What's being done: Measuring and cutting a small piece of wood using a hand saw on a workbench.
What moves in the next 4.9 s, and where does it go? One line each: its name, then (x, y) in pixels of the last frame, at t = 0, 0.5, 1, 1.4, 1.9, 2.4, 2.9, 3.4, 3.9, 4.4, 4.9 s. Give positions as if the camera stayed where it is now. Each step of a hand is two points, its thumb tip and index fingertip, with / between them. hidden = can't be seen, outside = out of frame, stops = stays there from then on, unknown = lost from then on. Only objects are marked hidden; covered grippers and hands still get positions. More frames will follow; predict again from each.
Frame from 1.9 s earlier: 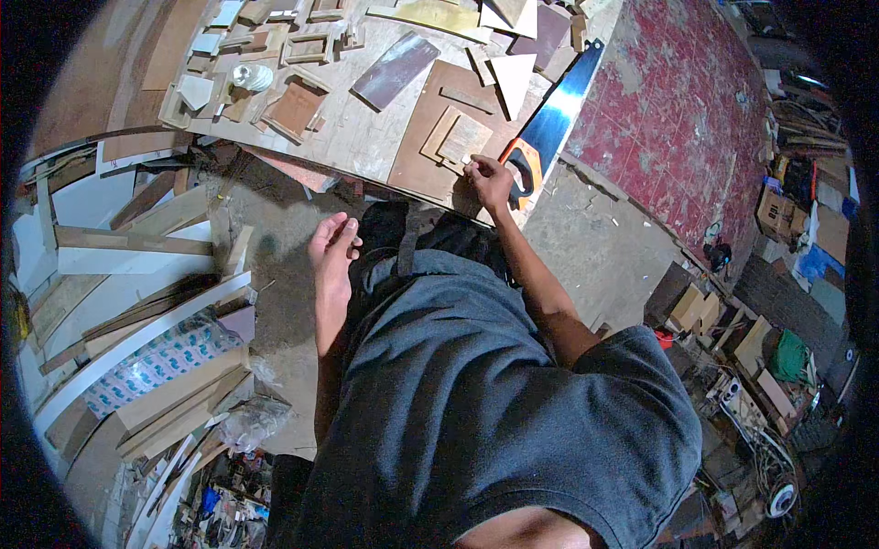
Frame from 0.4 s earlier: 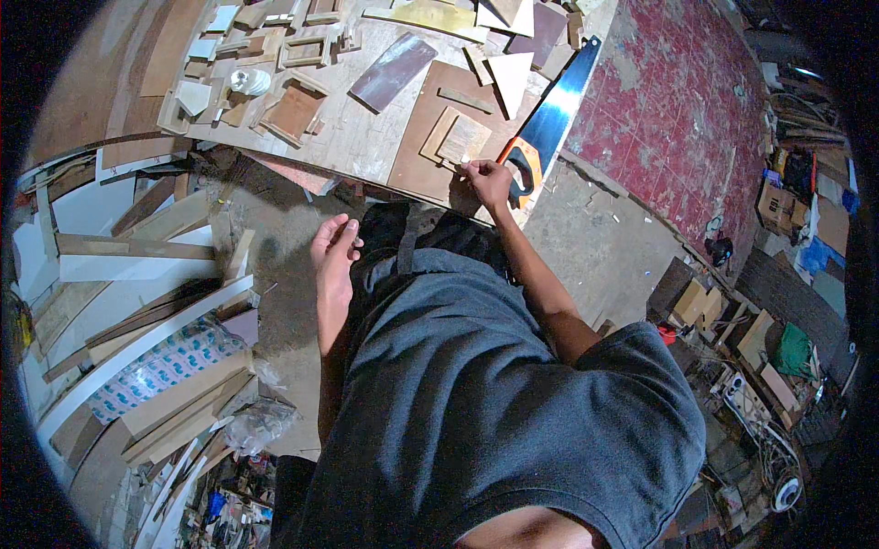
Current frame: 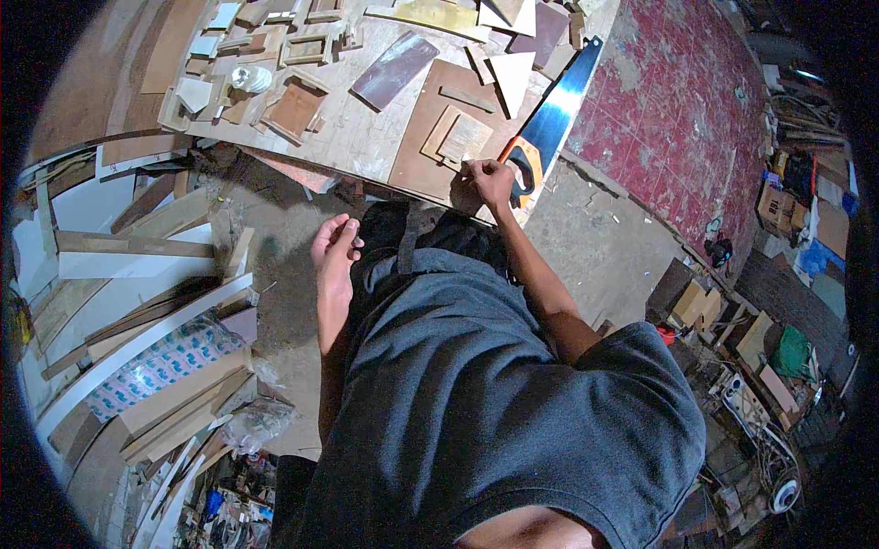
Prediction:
tiny wooden block: (466, 166) (485, 175) (430, 204) (437, 211) (425, 211) (317, 188) (279, 200) (238, 215) (196, 233) (188, 230) (198, 248)
glue-coated applicator stick: (242, 75) (242, 75) (242, 75) (242, 75) (242, 75) (242, 75) (242, 75) (243, 74) (254, 71) (235, 104) (251, 202)
left hand: (352, 223)/(348, 217) (356, 219)/(353, 214) (421, 213)/(426, 199) (436, 219)/(442, 199) (417, 216)/(413, 206) (313, 190)/(315, 183) (236, 195)/(235, 188) (182, 241)/(180, 239) (196, 245)/(187, 239) (189, 242)/(182, 237) (197, 260)/(167, 210)
right hand: (473, 159)/(477, 165) (488, 172)/(486, 178) (441, 204)/(438, 206) (446, 211)/(444, 215) (423, 211)/(424, 223) (356, 169)/(385, 196) (266, 120)/(271, 123) (239, 78)/(253, 57) (257, 67)/(268, 62) (254, 76)/(260, 78) (287, 171)/(272, 154)

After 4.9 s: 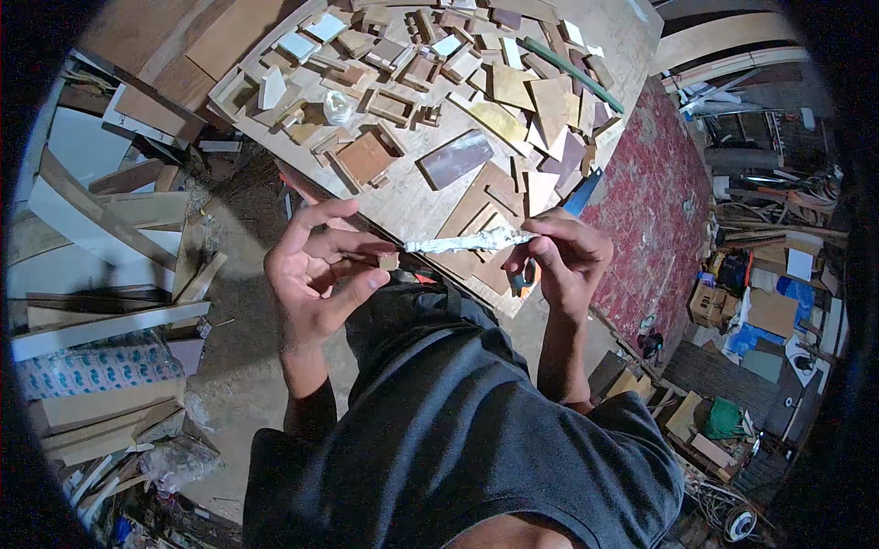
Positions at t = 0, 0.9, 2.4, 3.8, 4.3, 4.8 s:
tiny wooden block: (389, 261) (458, 316) (482, 307) (474, 306) (475, 299) (482, 293)
glue-coated applicator stick: (464, 243) (518, 312) (534, 304) (530, 301) (524, 299) (537, 288)
left hand: (379, 272)/(349, 204) (457, 329)/(426, 225) (479, 314)/(397, 215) (469, 309)/(390, 207) (468, 302)/(388, 203) unknown
right hand: (530, 238)/(528, 222) (575, 304)/(578, 299) (584, 289)/(577, 282) (577, 292)/(571, 284) (570, 289)/(564, 280) (581, 281)/(574, 273)

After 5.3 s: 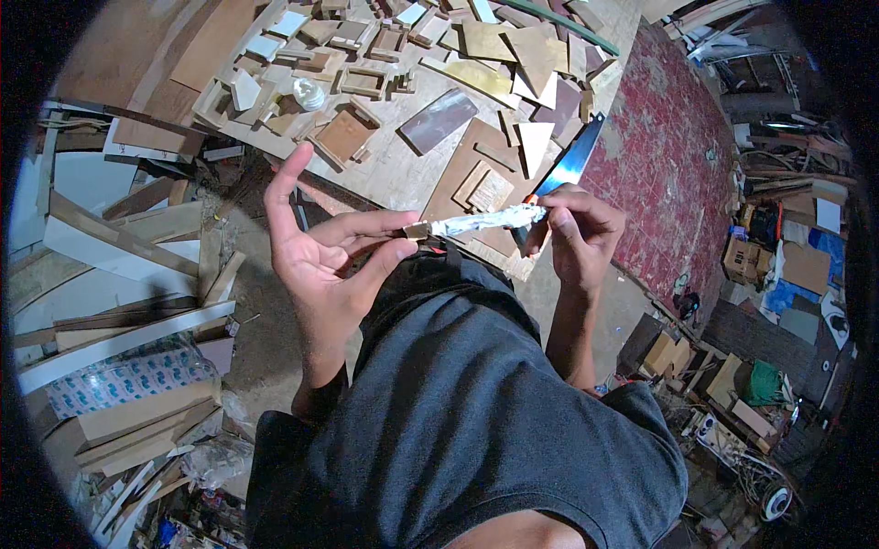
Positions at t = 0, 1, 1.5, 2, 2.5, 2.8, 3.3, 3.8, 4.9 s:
tiny wooden block: (415, 231) (416, 234) (409, 244) (338, 244) (260, 282) (270, 267) (359, 214) (466, 216) (488, 219)
glue-coated applicator stick: (482, 221) (477, 225) (478, 227) (398, 136) (320, 87) (305, 90) stops
left hand: (413, 237)/(308, 145) (412, 240)/(310, 148) (405, 253)/(302, 160) (331, 252)/(246, 196) (256, 291)/(205, 268) (266, 273)/(209, 252) (353, 215)/(284, 177) (461, 223)/(411, 150) (407, 263)/(377, 218)
right hand: (548, 211)/(539, 203) (542, 218)/(533, 209) (545, 221)/(536, 212) (445, 130)/(439, 131) (324, 87)/(324, 82) (308, 90)/(311, 79) (389, 229)/(376, 207) (487, 236)/(483, 219) (491, 224)/(496, 220)

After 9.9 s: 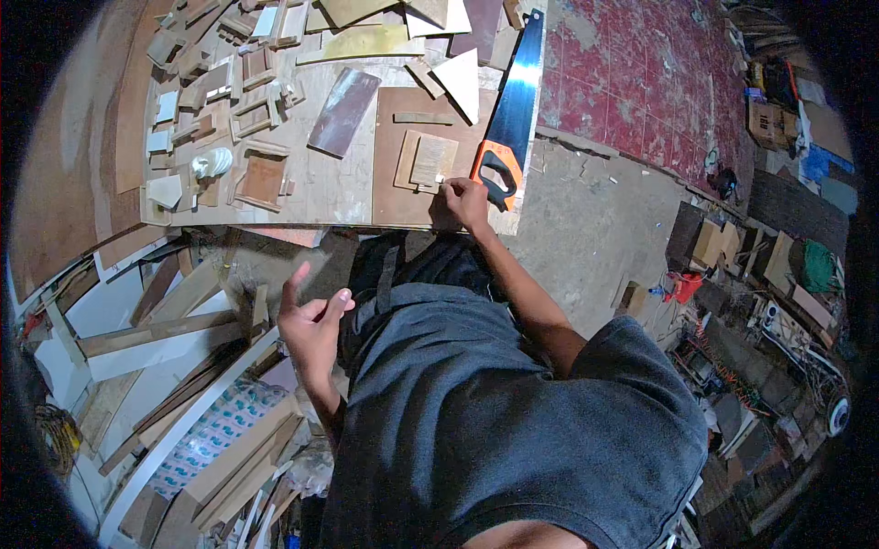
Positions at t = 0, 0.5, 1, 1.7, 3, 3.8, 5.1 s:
left hand: (344, 293)/(308, 265) (345, 295)/(310, 265) (347, 293)/(312, 265) (346, 291)/(312, 266) (347, 293)/(315, 267) (348, 294)/(316, 267) (368, 294)/(337, 265)
right hand: (446, 185)/(448, 183) (444, 186)/(450, 183) (441, 186)/(444, 177) (442, 181)/(444, 178) (450, 183)/(454, 184) (450, 186)/(453, 184) (516, 184)/(519, 179)

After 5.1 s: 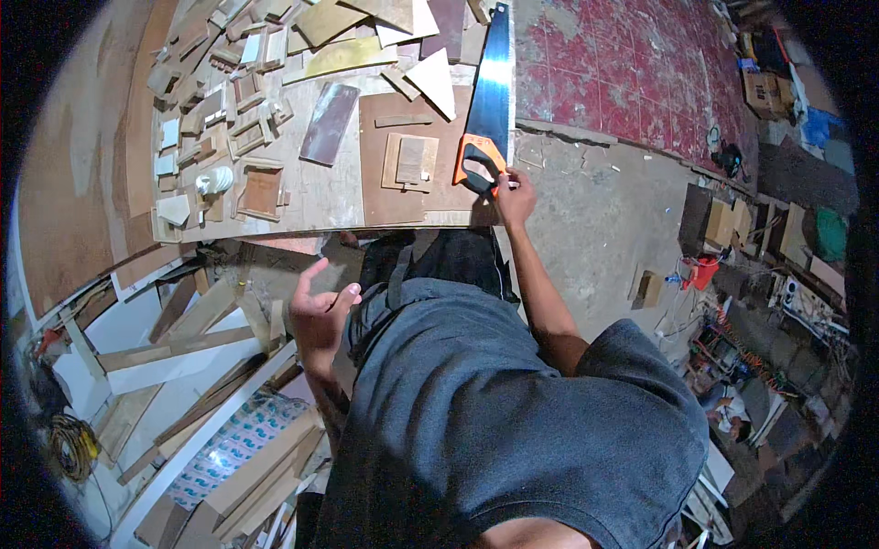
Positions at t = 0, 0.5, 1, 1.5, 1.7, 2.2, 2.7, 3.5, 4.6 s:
hand saw with orange handle: (489, 107) (489, 107) (489, 107) (489, 107) (487, 104) (489, 104) (481, 102) (493, 105) (554, 104)
thin wooden strip: (444, 210) (444, 210) (444, 210) (444, 210) (444, 210) (444, 210) (444, 210) hidden (494, 177)
left hand: (351, 288)/(323, 264) (402, 259)/(392, 241) (395, 258)/(385, 249) (392, 237)/(386, 236) (397, 232)/(390, 237) (373, 250)/(366, 242) (440, 219)/(433, 205) (471, 213)/(457, 195) (476, 184)/(476, 182)
right hand: (498, 174)/(502, 170) (492, 185)/(497, 177) (495, 188)/(495, 179) (494, 186)/(499, 173) (470, 192)/(477, 176) (475, 188)/(483, 179) (462, 190)/(475, 176) (472, 192)/(479, 172) (553, 171)/(559, 162)

